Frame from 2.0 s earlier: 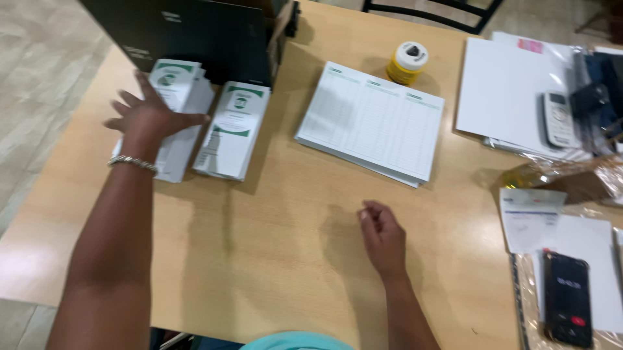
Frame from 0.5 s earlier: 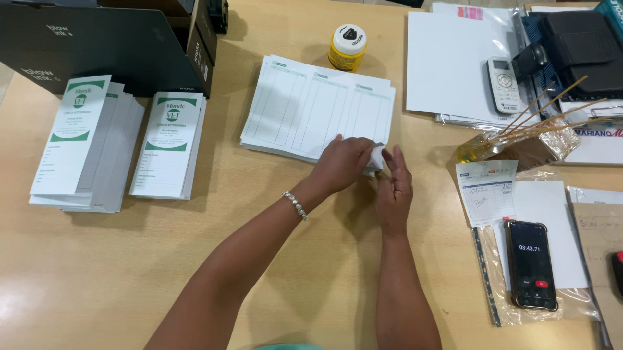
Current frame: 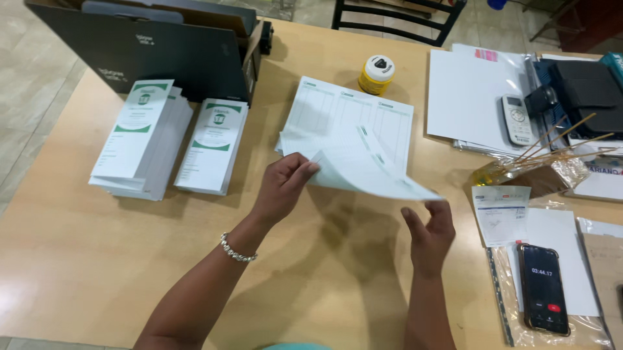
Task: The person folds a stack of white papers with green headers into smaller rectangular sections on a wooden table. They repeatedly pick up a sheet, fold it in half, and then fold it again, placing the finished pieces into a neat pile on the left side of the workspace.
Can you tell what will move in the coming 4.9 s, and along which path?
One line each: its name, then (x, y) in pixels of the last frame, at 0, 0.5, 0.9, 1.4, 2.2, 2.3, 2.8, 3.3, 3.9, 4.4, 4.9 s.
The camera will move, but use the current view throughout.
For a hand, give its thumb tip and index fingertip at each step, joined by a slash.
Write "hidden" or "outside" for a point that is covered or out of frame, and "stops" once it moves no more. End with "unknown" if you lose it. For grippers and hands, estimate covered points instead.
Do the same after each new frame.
white paper sheet with green headers: (352, 167) (317, 205) (322, 219) (316, 222) stops
left hand: (313, 163)/(312, 178) (264, 196)/(263, 210) (260, 208)/(241, 189) (322, 300)/(343, 256) (322, 292)/(336, 253) (323, 286)/(336, 252) (321, 276)/(335, 252) stops
right hand: (404, 210)/(425, 204) (367, 264)/(367, 257) (351, 266)/(350, 267) (365, 251)/(385, 226) (363, 228)/(361, 210) stops

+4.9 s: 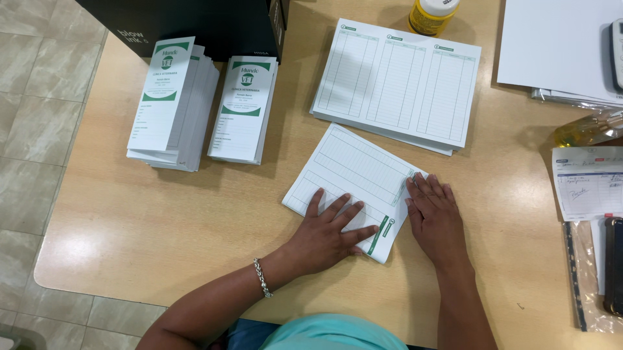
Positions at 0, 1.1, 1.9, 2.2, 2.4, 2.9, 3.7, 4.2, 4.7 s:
white paper sheet with green headers: (354, 191) (346, 210) (351, 209) (352, 210) (352, 210) (352, 211) (352, 210) (351, 210) (379, 226)
left hand: (362, 253)/(376, 227) (384, 242)/(389, 201) (385, 245)/(391, 194) (394, 241)/(390, 189) (394, 242)/(390, 189) (389, 242)/(390, 189) (387, 238)/(389, 189) (387, 246)/(393, 190) (376, 290)/(370, 272)
right hand: (409, 201)/(407, 181) (437, 226)/(442, 225) (438, 198)/(445, 204) (426, 194)/(430, 199) (434, 186)/(440, 190) (415, 218)/(422, 219) (388, 264)/(393, 267) (370, 296)/(383, 301) (397, 228)/(442, 201)

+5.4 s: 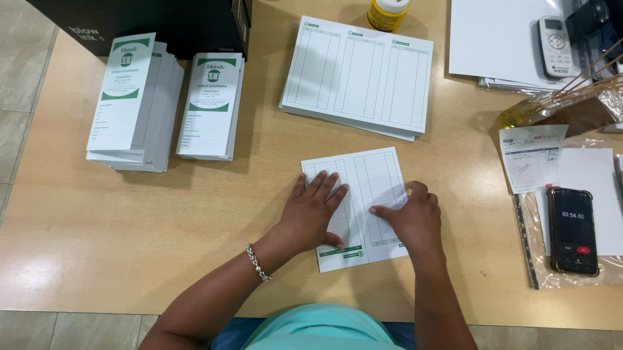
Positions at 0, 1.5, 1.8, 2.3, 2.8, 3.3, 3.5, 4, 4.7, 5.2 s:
white paper sheet with green headers: (354, 209) (316, 219) (307, 202) (331, 189) (332, 188) (331, 187) (331, 187) (331, 187) (331, 187) (335, 183)
left hand: (344, 244)/(345, 188) (313, 194)/(317, 190) (338, 201)/(338, 203) (349, 220)/(338, 162) (351, 217)/(339, 162) (349, 214)/(341, 160) (349, 216)/(341, 161) (348, 218)/(342, 161) (350, 217)/(342, 160) (362, 202)/(335, 157)
right hand: (380, 207)/(415, 186) (321, 237)/(312, 216) (342, 210)/(355, 170) (357, 208)/(357, 198) (357, 176)/(357, 164) (357, 175)/(356, 166) (358, 174)/(356, 166) (358, 173)/(356, 167) (358, 175)/(355, 169) (362, 174)/(361, 162)

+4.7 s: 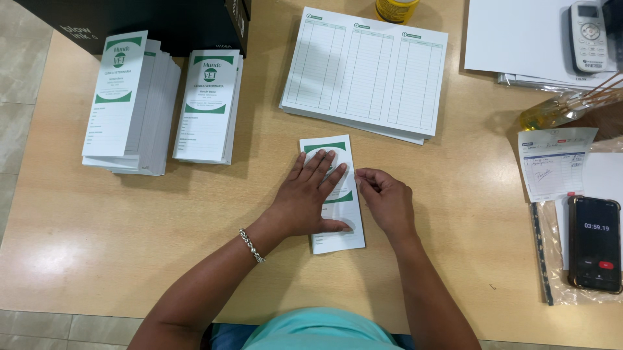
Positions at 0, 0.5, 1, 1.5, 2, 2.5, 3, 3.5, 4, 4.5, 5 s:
white paper sheet with green headers: (332, 194) (336, 190) (339, 187) (358, 190) (360, 187) (357, 187) (359, 190) (357, 189) (356, 219) (321, 196) (206, 97)
left hand: (350, 227)/(344, 165) (364, 211)/(337, 161) (331, 179)/(321, 158) (355, 226)/(366, 209) (358, 225)/(366, 209) (362, 222)/(368, 206) (354, 221)/(367, 203) (343, 227)/(369, 198) (342, 241)/(342, 230) (348, 249)/(281, 178) (241, 138)/(179, 86)
right hand: (360, 182)/(358, 175) (365, 182)/(364, 168) (360, 232)/(356, 220) (392, 190)/(396, 183) (401, 192)/(404, 200) (416, 170)/(423, 176) (386, 201)/(393, 203) (351, 262)/(351, 270) (354, 235)/(390, 190) (340, 209)/(328, 215) (362, 198)/(347, 191)

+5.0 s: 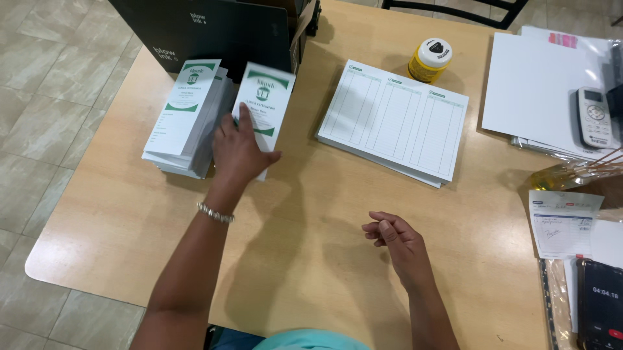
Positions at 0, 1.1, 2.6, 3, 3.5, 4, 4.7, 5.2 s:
white paper sheet with green headers: (394, 119) (391, 114) (402, 113) (394, 183) (358, 214) (359, 218) (354, 216) (355, 215)
left hand: (282, 155)/(240, 104) (437, 180)/(438, 162) (422, 131)/(417, 141) (358, 177)/(348, 189) (317, 241)/(286, 208) (357, 303)/(386, 263) (363, 274)/(378, 253) (362, 274)/(378, 254)
right hand: (385, 222)/(370, 215) (457, 193)/(455, 172) (460, 176)/(501, 164) (456, 230)/(463, 228) (408, 272)/(402, 267) (413, 252)/(407, 240) (410, 229)/(408, 211) (411, 229)/(408, 212)

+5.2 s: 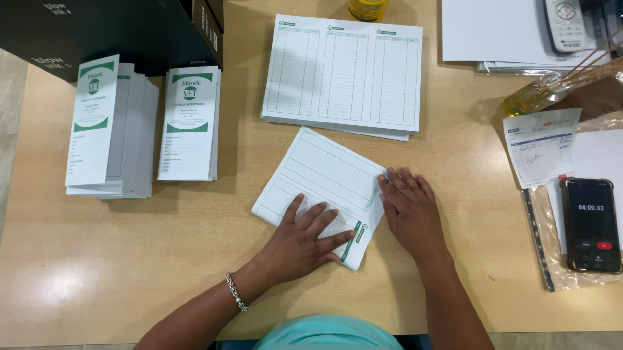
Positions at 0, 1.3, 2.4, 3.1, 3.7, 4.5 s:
white paper sheet with green headers: (323, 195) (323, 197) (323, 197) (335, 199) (313, 203) (301, 198)
left hand: (340, 260)/(353, 232) (338, 260)/(351, 232) (338, 255)/(352, 232) (369, 226)/(376, 190) (361, 206)/(336, 169) (342, 213)/(323, 162)
right hand: (384, 197)/(378, 179) (383, 196)/(378, 179) (382, 197)/(378, 179) (400, 218)/(410, 220) (434, 185)/(438, 196) (356, 179)/(362, 177)

